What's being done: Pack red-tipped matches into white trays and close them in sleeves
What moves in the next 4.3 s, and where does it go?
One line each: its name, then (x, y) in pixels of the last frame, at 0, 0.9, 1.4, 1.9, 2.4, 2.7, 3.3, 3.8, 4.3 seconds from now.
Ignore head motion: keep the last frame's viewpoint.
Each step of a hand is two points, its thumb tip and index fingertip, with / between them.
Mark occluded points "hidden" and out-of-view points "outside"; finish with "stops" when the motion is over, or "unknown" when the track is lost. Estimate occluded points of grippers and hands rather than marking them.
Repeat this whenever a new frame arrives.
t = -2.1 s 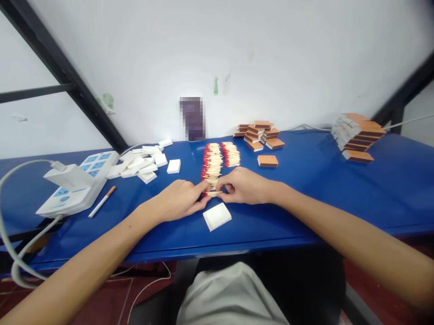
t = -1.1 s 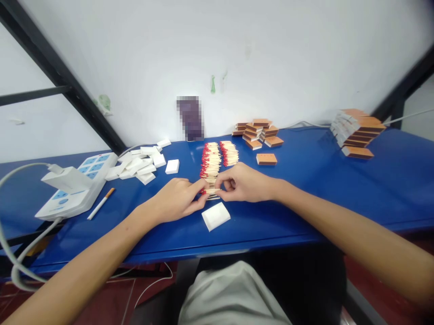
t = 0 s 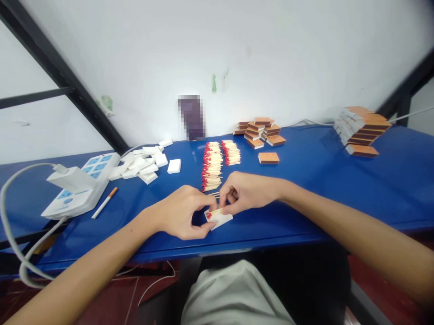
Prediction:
white matchbox tray: (219, 218) (218, 211) (219, 207) (218, 211) (216, 207) (217, 211) (215, 201) (216, 197) (217, 195)
small bunch of red-tipped matches: (216, 213) (220, 214) (221, 211) (219, 215) (218, 212) (219, 215) (216, 206) (218, 201) (217, 199)
left hand: (210, 224)/(209, 219) (217, 224)/(213, 214) (215, 217)/(209, 213) (214, 223)/(201, 214) (212, 219)/(194, 215) (212, 224)/(195, 216) (213, 213)/(202, 206) (215, 205)/(206, 198) (213, 203)/(207, 197)
right hand: (225, 215)/(224, 215) (226, 214)/(224, 217) (226, 207)/(222, 212) (223, 197)/(219, 196) (227, 197)/(224, 199) (234, 201)/(233, 201) (229, 193)/(231, 194) (225, 201)/(225, 203) (225, 198)/(227, 203)

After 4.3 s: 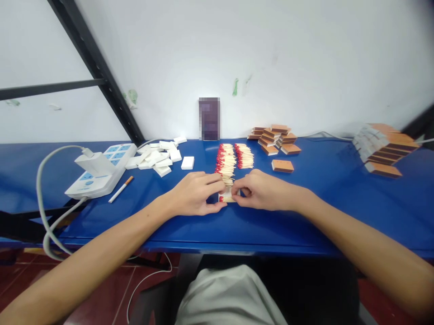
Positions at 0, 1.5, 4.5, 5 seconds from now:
left hand: (226, 202)/(220, 196) (215, 186)/(214, 187) unknown
right hand: (238, 199)/(239, 204) (233, 190)/(231, 191) (232, 191)/(226, 192) (233, 192)/(225, 193)

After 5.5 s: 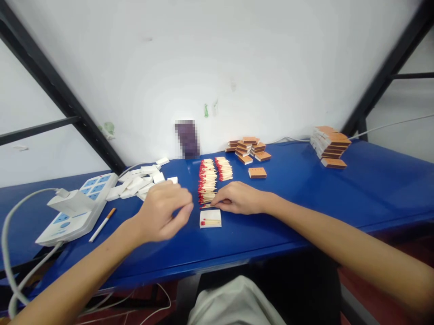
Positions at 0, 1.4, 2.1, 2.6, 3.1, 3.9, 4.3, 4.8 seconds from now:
white matchbox tray: (210, 218) (210, 218) (210, 218) (210, 218) (211, 223) (212, 229) stops
small bunch of red-tipped matches: (211, 222) (211, 222) (211, 222) (211, 222) (212, 226) (213, 232) stops
left hand: (193, 200)/(183, 211) (198, 202)/(189, 209) (196, 207)/(196, 209) (199, 210)/(200, 210) (202, 216)/(201, 211) (199, 215)/(200, 212) stops

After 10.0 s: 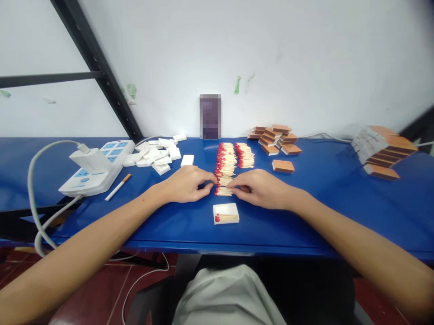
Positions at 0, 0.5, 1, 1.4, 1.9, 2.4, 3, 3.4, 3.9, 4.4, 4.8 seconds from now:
left hand: (210, 185)/(217, 187) (210, 188)/(221, 187) (210, 188)/(220, 188) (212, 189)/(220, 188) (214, 189)/(220, 188) (215, 189)/(220, 188) (215, 189)/(218, 190) (214, 190)/(220, 190) (210, 190)/(221, 192) (211, 191)/(222, 191) (215, 194)/(220, 194)

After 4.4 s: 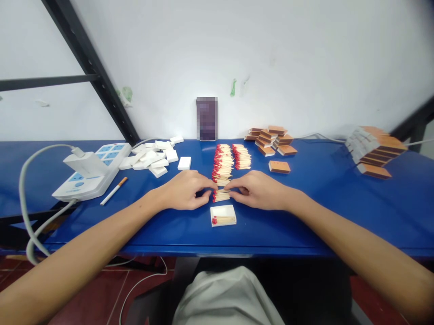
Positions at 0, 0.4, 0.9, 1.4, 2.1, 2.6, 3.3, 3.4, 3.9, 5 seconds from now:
bunch of red-tipped matches: (222, 195) (222, 195) (222, 194) (221, 194) (220, 192) (220, 192) (220, 191) (220, 190) (221, 190) (220, 187)
left hand: (209, 193)/(219, 194) (213, 196)/(217, 196) (219, 202)/(217, 193) (218, 201)/(218, 194) (213, 195)/(214, 196) (212, 196)/(211, 196) (215, 193)/(209, 193) (215, 193)/(209, 193) (215, 193)/(210, 192) (214, 190)/(207, 189)
right hand: (231, 194)/(224, 193) (231, 196)/(225, 193) (228, 199)/(225, 193) (229, 195)/(226, 194) (226, 196)/(226, 196) (227, 196)/(226, 195) (225, 196)/(226, 194) (225, 195)/(226, 194) (226, 193)/(225, 194) (221, 189)/(225, 192)

